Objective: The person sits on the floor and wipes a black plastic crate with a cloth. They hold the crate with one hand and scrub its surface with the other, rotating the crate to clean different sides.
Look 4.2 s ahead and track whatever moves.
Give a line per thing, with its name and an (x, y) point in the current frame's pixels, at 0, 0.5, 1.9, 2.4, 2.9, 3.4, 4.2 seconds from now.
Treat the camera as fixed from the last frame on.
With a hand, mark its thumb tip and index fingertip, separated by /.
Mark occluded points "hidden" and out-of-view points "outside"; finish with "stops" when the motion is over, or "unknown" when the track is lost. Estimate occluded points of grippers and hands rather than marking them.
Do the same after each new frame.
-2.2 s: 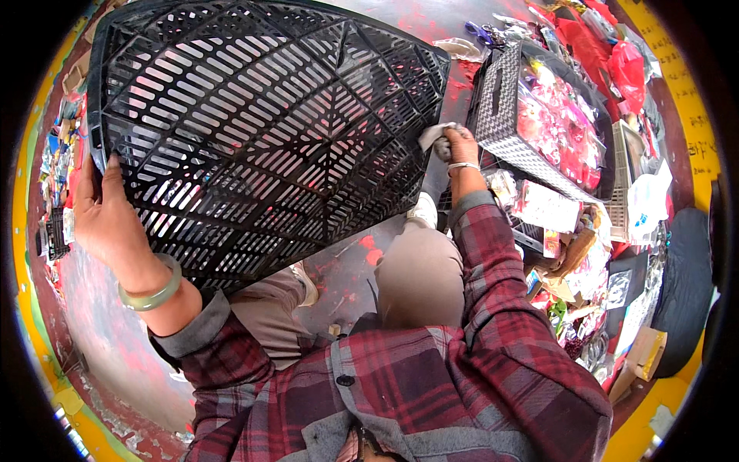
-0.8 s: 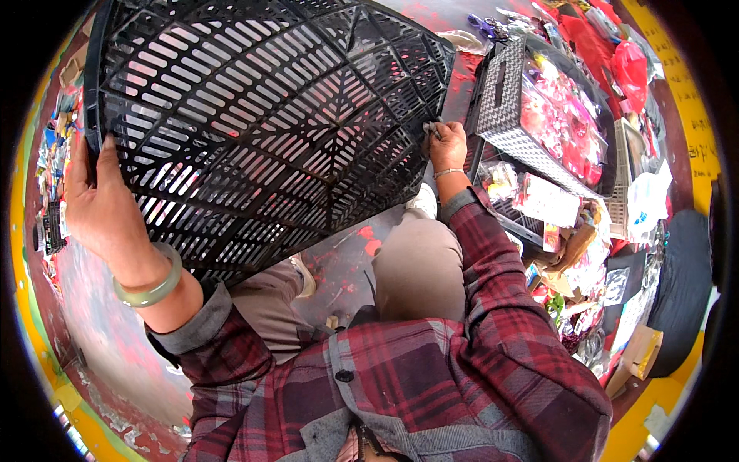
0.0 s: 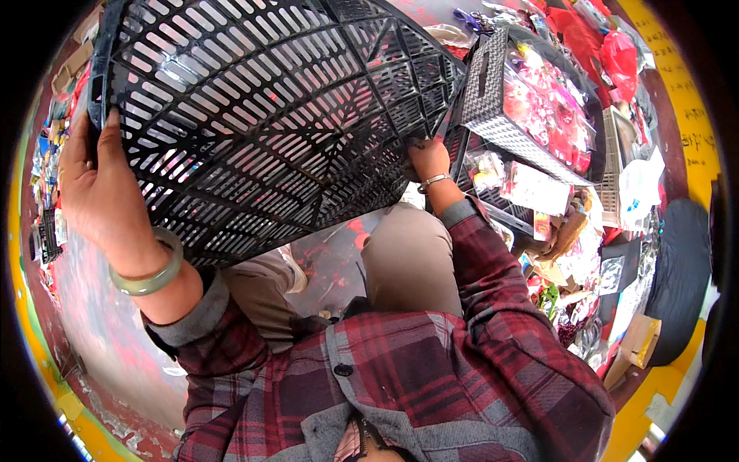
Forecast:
black plastic crate: (266, 115) (248, 120) (284, 152) (295, 103) (303, 96) (287, 96) (283, 97)
gray cleaning cloth: (413, 146) (419, 86) (410, 116) (414, 108) (407, 33) (392, 41) (405, 53)
left hand: (109, 117)/(93, 111) (106, 123)/(86, 112) (209, 74)/(170, 20) (216, 60)/(193, 5) (222, 46)/outside (206, 65)/(178, 12) (203, 71)/(183, 9)
right hand: (414, 143)/(414, 148) (425, 71)/(425, 71) (415, 102)/(414, 92) (417, 84)/(419, 73) (402, 40)/(398, 25) (396, 43)/(385, 32) (406, 40)/(414, 40)

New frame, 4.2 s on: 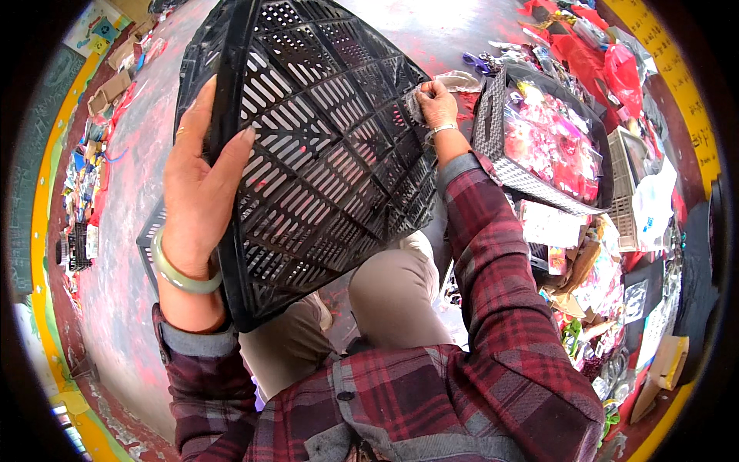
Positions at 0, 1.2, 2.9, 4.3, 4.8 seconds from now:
black plastic crate: (303, 156) (307, 158) (304, 168) (294, 170) (300, 173)
gray cleaning cloth: (416, 105) (409, 109) (394, 143) (364, 164) (367, 170)
left hand: (244, 134)/(224, 82) (239, 143)/(218, 94) (241, 119)/(216, 81) (242, 115)/(211, 80) (253, 120)/(225, 79)
right hand: (416, 93)/(423, 92) (400, 96)/(409, 95) (410, 133)/(410, 123) (369, 176)/(355, 159) (377, 173)/(367, 161)

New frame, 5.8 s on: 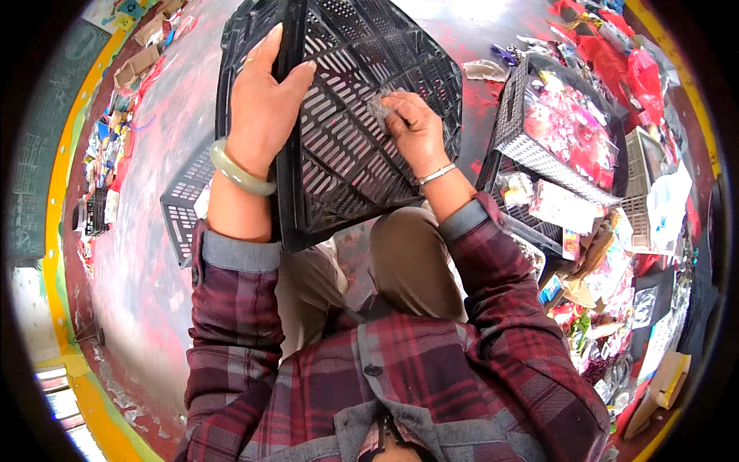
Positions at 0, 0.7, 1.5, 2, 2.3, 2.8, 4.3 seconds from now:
black plastic crate: (335, 115) (329, 115) (322, 115) (320, 121) (323, 115) (329, 114) (337, 117)
gray cleaning cloth: (381, 107) (396, 114) (339, 149) (394, 152) (373, 167) (369, 166) (402, 151)
left hand: (308, 61)/(288, 29) (305, 62)/(277, 29) (296, 63)/(270, 33) (282, 61)/(256, 31) (278, 59)/(269, 33) (270, 68)/(249, 46) (268, 62)/(257, 40)
right hand: (385, 116)/(379, 101) (395, 111)/(396, 99) (351, 164)/(341, 147) (398, 154)/(392, 136) (380, 171)/(368, 160) (379, 172)/(367, 162) (411, 161)/(403, 154)

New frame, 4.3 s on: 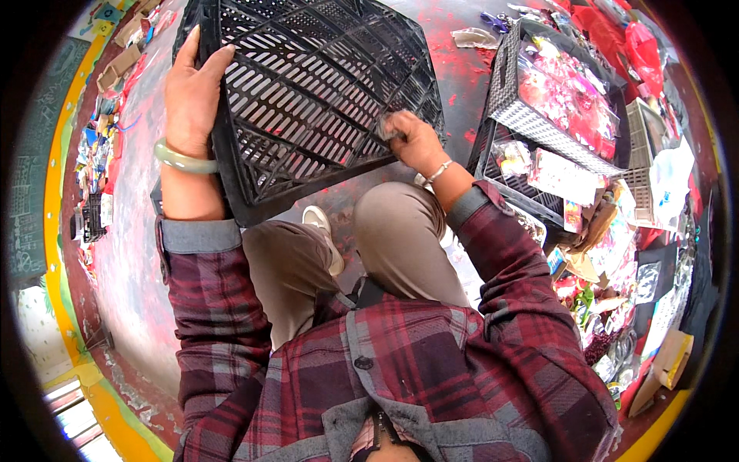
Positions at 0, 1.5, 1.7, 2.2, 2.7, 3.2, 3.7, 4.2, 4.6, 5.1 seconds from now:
black plastic crate: (309, 95) (317, 96) (318, 91) (315, 88) (318, 93) (323, 84) (319, 94) (326, 88) (317, 98) (312, 107)
gray cleaning cloth: (387, 125) (412, 128) (440, 121) (419, 92) (458, 128) (446, 133) (437, 111) (451, 151) (423, 128) (416, 138)
left hand: (229, 48)/(218, 27) (231, 51)/(219, 25) (231, 52)/(222, 25) (226, 59)/(215, 33) (229, 57)/(217, 29) (231, 53)/(219, 26) (242, 56)/(224, 25) (244, 54)/(227, 22) (238, 54)/(220, 27) (237, 58)/(219, 31)
right hand: (396, 135)/(388, 128) (414, 114)/(409, 107) (442, 104)/(438, 98) (422, 89)/(419, 89) (475, 118)/(471, 115) (437, 137)/(445, 130) (440, 118)/(435, 110) (443, 141)/(437, 136) (430, 135)/(425, 125) (423, 144)/(416, 135)

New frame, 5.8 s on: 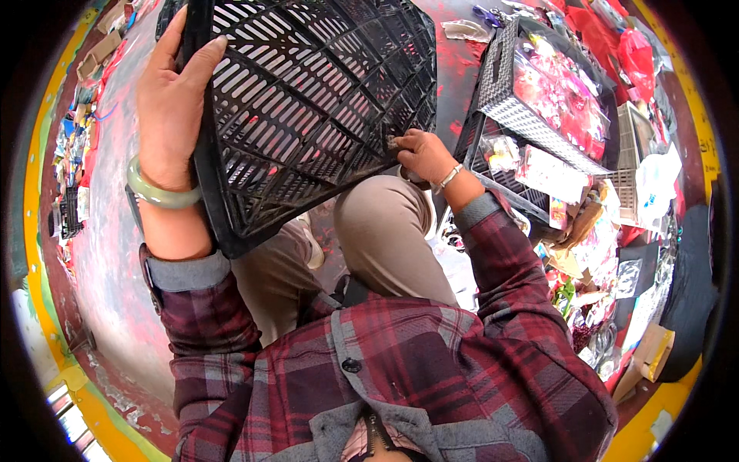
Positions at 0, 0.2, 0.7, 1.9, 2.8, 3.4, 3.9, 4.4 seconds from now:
black plastic crate: (300, 104) (300, 102) (291, 112) (282, 124) (273, 125) (299, 106) (298, 105) (312, 103)
gray cleaning cloth: (398, 150) (408, 166) (385, 160) (352, 176) (333, 206) (302, 200) (434, 135) (414, 147)
left hand: (216, 40)/(203, 11) (223, 32)/(211, 4) (224, 32)/outside (250, 18)/outside (233, 25)/outside (229, 28)/outside (219, 29)/(210, 4) (251, 14)/outside
right hand: (401, 153)/(393, 142) (409, 160)/(397, 149) (393, 163)/(384, 153) (371, 182)/(363, 173) (343, 198)/(330, 185) (327, 208)/(316, 199) (446, 131)/(442, 122) (418, 153)/(418, 141)

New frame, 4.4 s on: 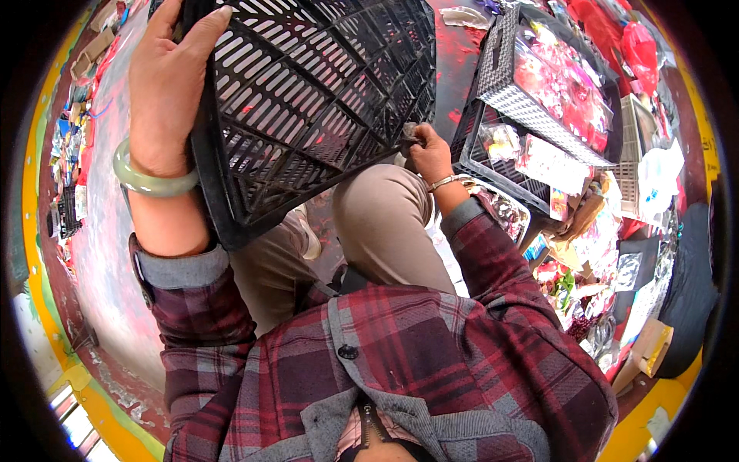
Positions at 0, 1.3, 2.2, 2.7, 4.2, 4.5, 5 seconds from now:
black plastic crate: (298, 95) (298, 93) (288, 79) (289, 82) (286, 85) (288, 86) (279, 92)
gray cleaning cloth: (410, 136) (405, 143) (419, 132) (418, 105) (430, 115) (433, 118) (420, 106)
left hand: (230, 5)/outside (201, 16)/outside (173, 40)/(169, 15) (180, 38)/(172, 10) (178, 40)/(168, 15) (176, 44)/(164, 16) (173, 55)/(164, 26)
right hand: (414, 143)/(414, 130) (414, 149)/(412, 137) (429, 129)/(428, 116) (418, 121)/(414, 116) (424, 93)/(423, 98) (424, 104)/(422, 104) (412, 112)/(417, 116)

